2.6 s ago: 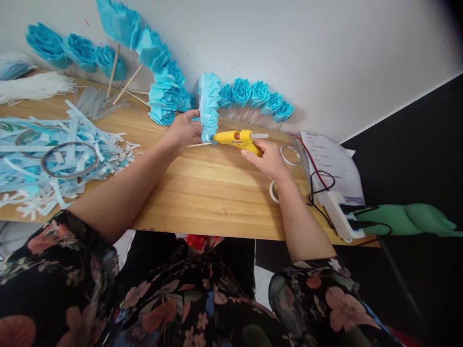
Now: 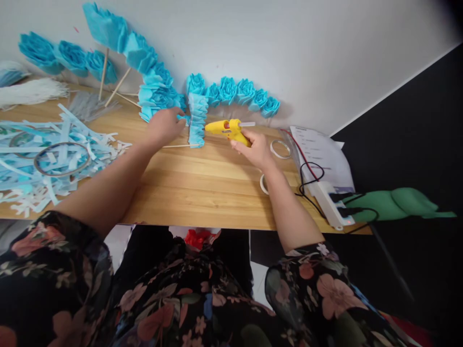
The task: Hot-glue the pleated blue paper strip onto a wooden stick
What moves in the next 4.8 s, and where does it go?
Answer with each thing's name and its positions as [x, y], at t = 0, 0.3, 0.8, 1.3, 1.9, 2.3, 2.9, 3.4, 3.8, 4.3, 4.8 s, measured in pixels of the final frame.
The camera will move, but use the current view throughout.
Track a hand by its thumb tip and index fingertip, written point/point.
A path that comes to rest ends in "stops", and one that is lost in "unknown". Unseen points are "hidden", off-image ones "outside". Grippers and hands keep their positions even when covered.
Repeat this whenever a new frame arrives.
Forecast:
yellow hot glue gun: [230, 129] [234, 123] [232, 124] [233, 119] [244, 147] [240, 147] [240, 146] [241, 147] [241, 145] [241, 145] [238, 147]
pleated blue paper strip: [198, 117] [198, 118] [201, 121] [205, 128] [209, 131] stops
thin wooden stick: [174, 147] [187, 148] [184, 145] [179, 138] [185, 141] [181, 141] [175, 138] stops
left hand: [184, 120]/[187, 119] [179, 138]/[179, 138] [173, 144]/[174, 149] [181, 154]/[187, 159] [179, 156]/[183, 163] [177, 154]/[184, 161] [178, 152]/[184, 157] [178, 153]/[183, 158] [178, 153]/[184, 159] [177, 153]/[181, 160] [176, 152]/[179, 157]
right hand: [229, 141]/[228, 136] [231, 137]/[229, 133] [230, 138]/[230, 135] [230, 132]/[229, 133] [241, 158]/[243, 157] [238, 158]/[240, 158] [238, 158]/[236, 155] [239, 158]/[237, 156] [240, 157]/[238, 155] [243, 155]/[242, 153] [240, 157]/[243, 157]

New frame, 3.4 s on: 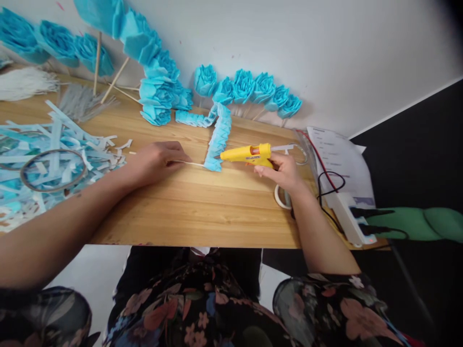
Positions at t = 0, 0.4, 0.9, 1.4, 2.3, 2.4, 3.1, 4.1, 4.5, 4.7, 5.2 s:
yellow hot glue gun: [255, 154] [256, 152] [255, 151] [251, 153] [250, 153] [249, 153] [249, 152] [246, 152] [263, 141] [252, 146] [253, 137]
right hand: [253, 168]/[249, 163] [254, 167]/[250, 162] [257, 164]/[255, 159] [254, 165]/[255, 164] [253, 165]/[259, 166] [253, 165]/[260, 167] [252, 165]/[253, 163] [251, 164]/[252, 162] [264, 154]/[257, 152] [256, 159]/[251, 154] [263, 150]/[258, 144]

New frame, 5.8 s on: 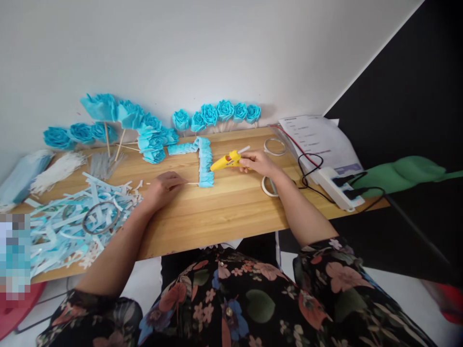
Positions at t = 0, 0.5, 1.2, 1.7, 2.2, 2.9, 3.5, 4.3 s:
right hand: [237, 159]/[235, 165] [235, 159]/[237, 168] [238, 158]/[243, 168] [235, 160]/[241, 173] [236, 162]/[235, 169] [237, 158]/[239, 167] [234, 160]/[237, 172] [235, 158]/[241, 171]

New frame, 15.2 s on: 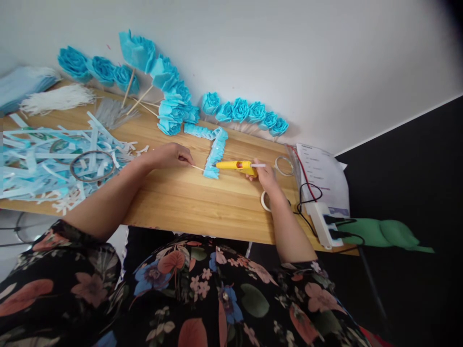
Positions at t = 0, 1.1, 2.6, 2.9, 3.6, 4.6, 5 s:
yellow hot glue gun: [241, 167] [238, 166] [239, 159] [240, 158] [243, 157] stops

